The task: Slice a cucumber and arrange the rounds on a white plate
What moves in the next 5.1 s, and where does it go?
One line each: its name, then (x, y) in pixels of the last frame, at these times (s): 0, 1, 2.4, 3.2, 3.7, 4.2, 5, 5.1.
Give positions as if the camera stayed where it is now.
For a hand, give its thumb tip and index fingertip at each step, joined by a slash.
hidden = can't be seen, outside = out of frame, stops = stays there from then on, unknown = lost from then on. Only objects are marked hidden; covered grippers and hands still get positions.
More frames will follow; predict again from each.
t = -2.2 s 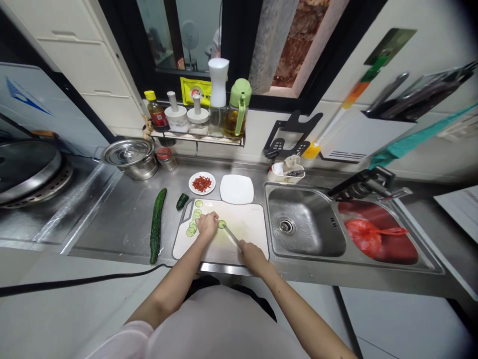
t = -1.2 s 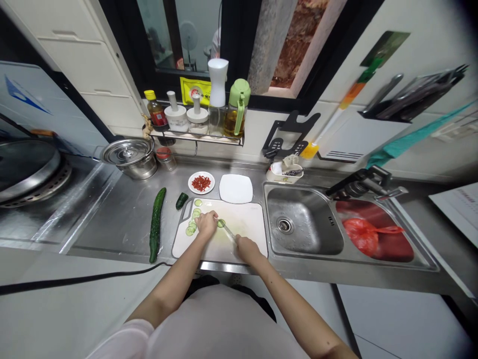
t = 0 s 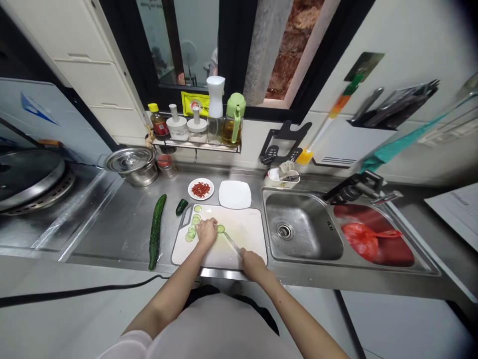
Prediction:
black-handled kitchen knife: (235, 246) (243, 231) (238, 229) (238, 230) (238, 229) (230, 242) stops
round cucumber slice: (220, 228) (218, 230) hidden hidden (196, 218) stops
round cucumber slice: (197, 208) (197, 208) (197, 208) (206, 212) (219, 227) stops
left hand: (215, 225)/(217, 224) (215, 229)/(216, 227) (197, 216)/(195, 211) (204, 212)/(204, 209) (218, 229)/(214, 224) stops
right hand: (247, 260)/(242, 257) (250, 241)/(249, 239) (245, 241)/(244, 238) (247, 242)/(244, 238) (247, 242)/(244, 238) (240, 254)/(236, 251) (238, 258)/(233, 253) (238, 258)/(233, 252)

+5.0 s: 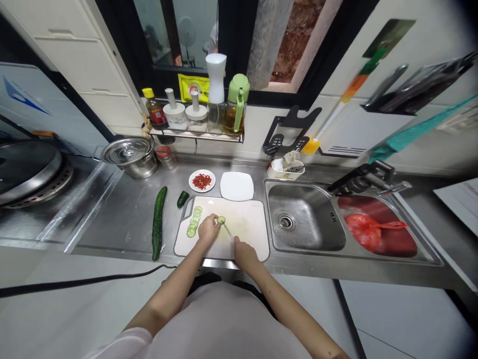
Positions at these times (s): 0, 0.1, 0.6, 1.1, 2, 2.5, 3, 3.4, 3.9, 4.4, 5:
black-handled kitchen knife: (231, 234) (231, 234) (230, 232) (229, 231) (231, 236) (231, 235) (230, 234) (231, 236) (237, 242) (262, 235) (260, 230)
right hand: (241, 250)/(236, 244) (241, 250)/(235, 244) (239, 247)/(234, 242) (238, 246)/(233, 240) (242, 252)/(236, 245) (241, 252)/(236, 245) (237, 246)/(233, 240) (240, 250)/(235, 244) (247, 254)/(244, 250) (261, 229)/(261, 223) (260, 228)/(264, 226)

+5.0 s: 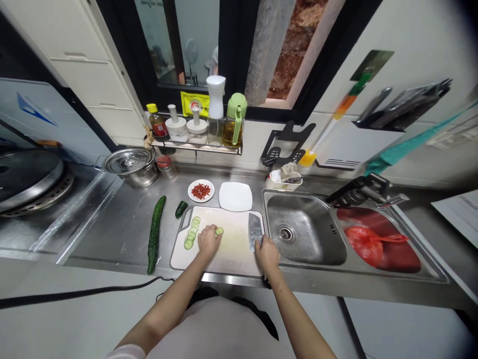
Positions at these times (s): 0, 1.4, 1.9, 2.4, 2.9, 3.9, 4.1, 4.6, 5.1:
black-handled kitchen knife: (258, 242) (255, 227) stops
white square plate: (235, 196) (235, 196) (235, 196) (235, 196) (236, 197) (247, 203) (240, 214) (228, 232) (226, 232)
round cucumber slice: (219, 231) (187, 241) (187, 244) (187, 245) (192, 244) (186, 247) stops
left hand: (219, 233)/(216, 230) (187, 244)/(185, 243) (183, 246)/(183, 243) (184, 245)/(185, 242) (197, 241)/(197, 238) (213, 232)/(211, 231) (211, 226)/(212, 229) (212, 239)/(208, 238) (208, 241)/(207, 239)
right hand: (258, 240)/(263, 238) (218, 222)/(215, 219) (244, 204)/(242, 201) (252, 203)/(254, 199) (248, 197)/(249, 198) (260, 211)/(261, 213) (256, 219)/(258, 222) (243, 234)/(246, 239) (242, 236)/(243, 242)

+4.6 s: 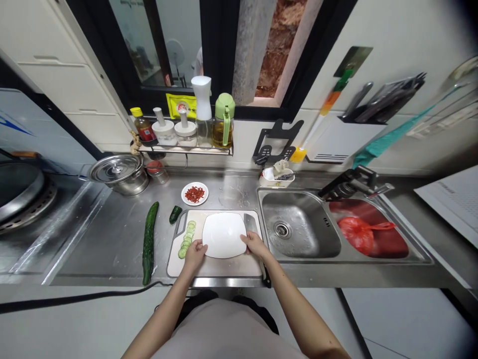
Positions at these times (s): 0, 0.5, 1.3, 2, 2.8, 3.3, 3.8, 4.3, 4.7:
round cucumber slice: (182, 253) (182, 253) (182, 253) (182, 253) (184, 252) (177, 257) (193, 244) (214, 228) (218, 226)
left hand: (208, 243)/(205, 242) (205, 244)/(204, 243) (204, 243)/(202, 239) (204, 243)/(202, 238) (189, 250)/(187, 246) (180, 255)/(177, 253) (192, 244)/(187, 245) (214, 230)/(209, 227) (218, 227)/(212, 225)
right hand: (239, 234)/(243, 239) (239, 236)/(240, 243) (237, 236)/(241, 241) (237, 237)/(241, 241) (240, 232)/(243, 233) (238, 232)/(240, 235) (235, 231)/(236, 235) (220, 226)/(218, 226) (219, 222)/(221, 225)

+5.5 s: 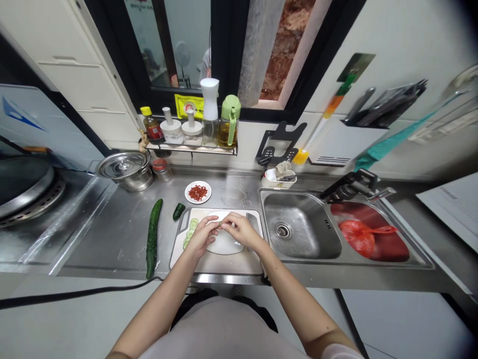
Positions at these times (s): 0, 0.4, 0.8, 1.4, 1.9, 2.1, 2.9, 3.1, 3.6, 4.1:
round cucumber slice: (220, 223) (218, 219) (220, 217) (221, 219) (222, 216) (222, 216) (222, 216) (222, 215) stops

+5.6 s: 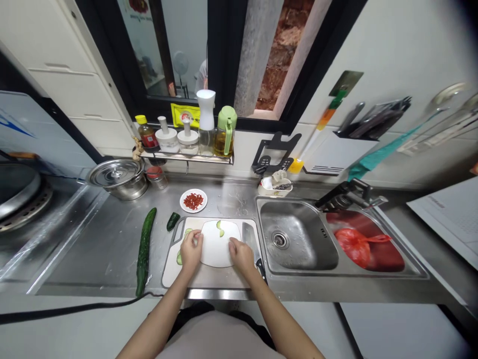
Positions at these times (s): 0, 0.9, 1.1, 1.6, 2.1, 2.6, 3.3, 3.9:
round cucumber slice: (179, 260) (182, 258) (184, 258) (205, 243) (215, 236) (214, 237) (213, 229) (213, 227)
left hand: (199, 235)/(200, 232) (181, 263)/(178, 260) (182, 261)/(180, 259) (203, 242)/(198, 236) (208, 233)/(207, 232) (213, 233)/(212, 225) (215, 233)/(209, 219) (216, 232)/(213, 221)
right hand: (232, 243)/(230, 238) (238, 248)/(235, 246) (237, 250)/(234, 248) (224, 239)/(222, 238) (219, 234)/(217, 235) stops

